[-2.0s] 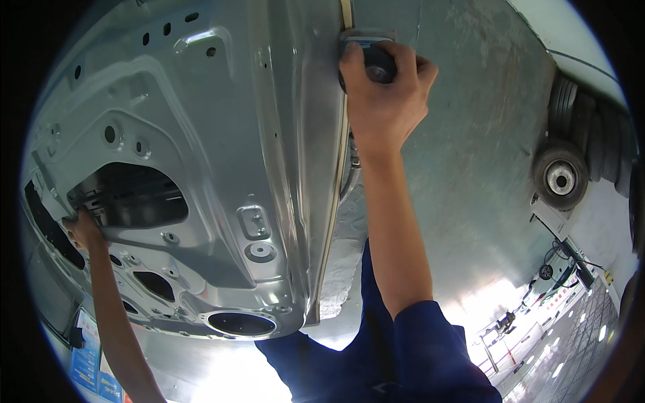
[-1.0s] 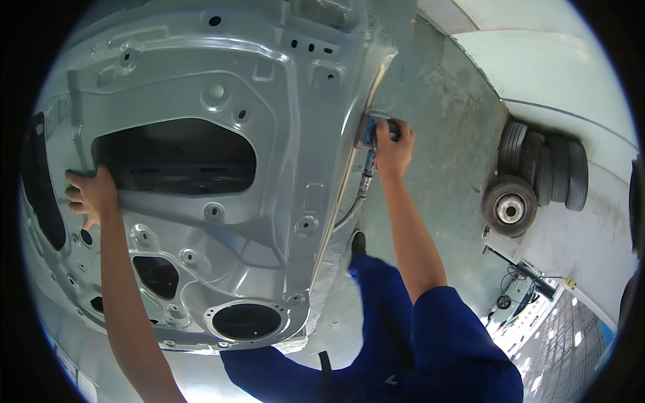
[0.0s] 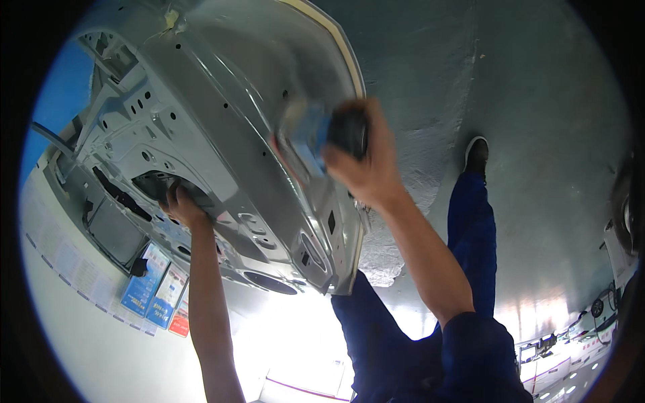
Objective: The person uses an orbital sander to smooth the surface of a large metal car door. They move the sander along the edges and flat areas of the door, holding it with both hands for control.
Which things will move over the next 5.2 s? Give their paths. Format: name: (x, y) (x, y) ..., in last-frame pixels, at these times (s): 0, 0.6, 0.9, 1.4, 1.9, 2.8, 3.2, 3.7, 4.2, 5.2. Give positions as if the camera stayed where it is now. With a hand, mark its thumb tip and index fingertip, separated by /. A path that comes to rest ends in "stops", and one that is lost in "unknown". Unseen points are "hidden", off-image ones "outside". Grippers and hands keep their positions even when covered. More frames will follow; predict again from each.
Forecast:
blue and black orbital sander: (324, 136) (298, 87) (324, 120) (290, 84) (279, 72) (266, 66) (274, 65) (345, 156) (287, 87) (338, 244)
left hand: (179, 187)/(174, 181) (180, 187)/(179, 181) (180, 191)/(177, 187) (183, 186)/(181, 180) (180, 187)/(180, 183) (185, 184)/(177, 186) (187, 185)/(177, 185) (183, 184)/(181, 182) (175, 178)/(178, 171) (174, 174)/(167, 174)
right hand: (319, 153)/(339, 111) (309, 95)/(328, 66) (328, 125)/(342, 107) (307, 80)/(326, 67) (278, 86)/(315, 43) (252, 86)/(282, 29) (273, 74)/(302, 34) (346, 157)/(358, 139) (295, 58)/(326, 42) (333, 258)/(354, 230)

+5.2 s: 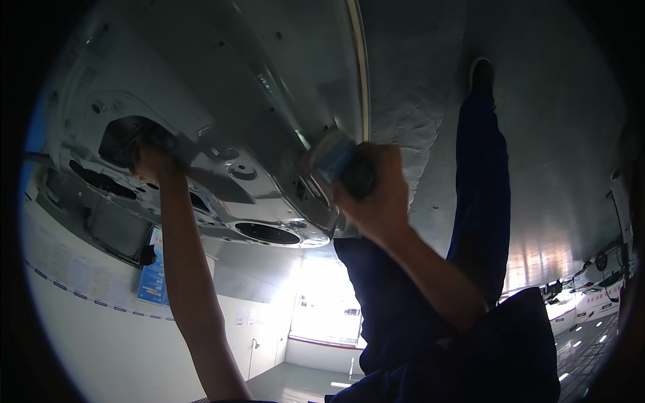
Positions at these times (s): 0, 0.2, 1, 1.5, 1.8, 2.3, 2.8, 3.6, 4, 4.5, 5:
blue and black orbital sander: (341, 166) (332, 144) (262, 0) (314, 108) outside (258, 26) (287, 86) hidden outside (234, 6) (246, 16)
left hand: (150, 135)/(145, 139) (153, 125)/(148, 133) (164, 119)/(155, 126) (166, 120)/(156, 124) (165, 119)/(155, 124) (166, 120)/(158, 125) (169, 121)/(156, 131) (171, 121)/(167, 126) (173, 122)/(172, 125) (171, 124)/(169, 127) (164, 129)/(162, 131)
right hand: (337, 186)/(359, 147) (316, 156)/(355, 122) (213, 28)/outside (287, 118)/(346, 76) (190, 2)/outside (225, 55)/outside (259, 123)/(290, 57) unknown

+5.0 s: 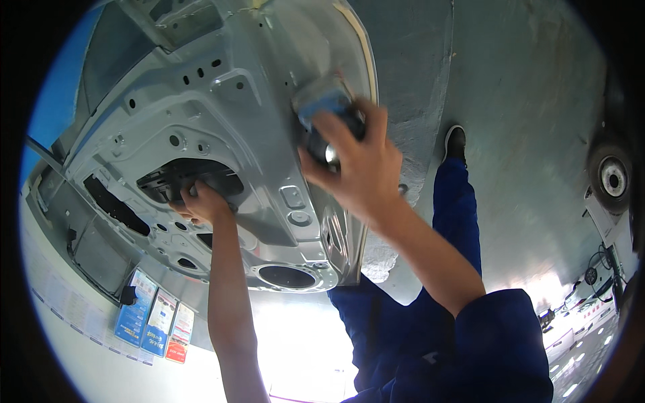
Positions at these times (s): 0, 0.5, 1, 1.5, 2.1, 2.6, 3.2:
blue and black orbital sander: (329, 123) (358, 235) (355, 227) (349, 205) (360, 248) (358, 248) (348, 170)
left hand: (196, 180)/(191, 181) (187, 181)/(178, 182) (188, 169)/(177, 172) (187, 173)/(171, 182) (196, 187)/(173, 185) (194, 177)/(172, 177) (191, 178)/(166, 175)
right hand: (306, 154)/(317, 117) (347, 255)/(356, 235) (339, 244)/(353, 224) (331, 218)/(353, 194) (348, 262)/(362, 245) (349, 265)/(361, 245) (330, 171)/(354, 139)

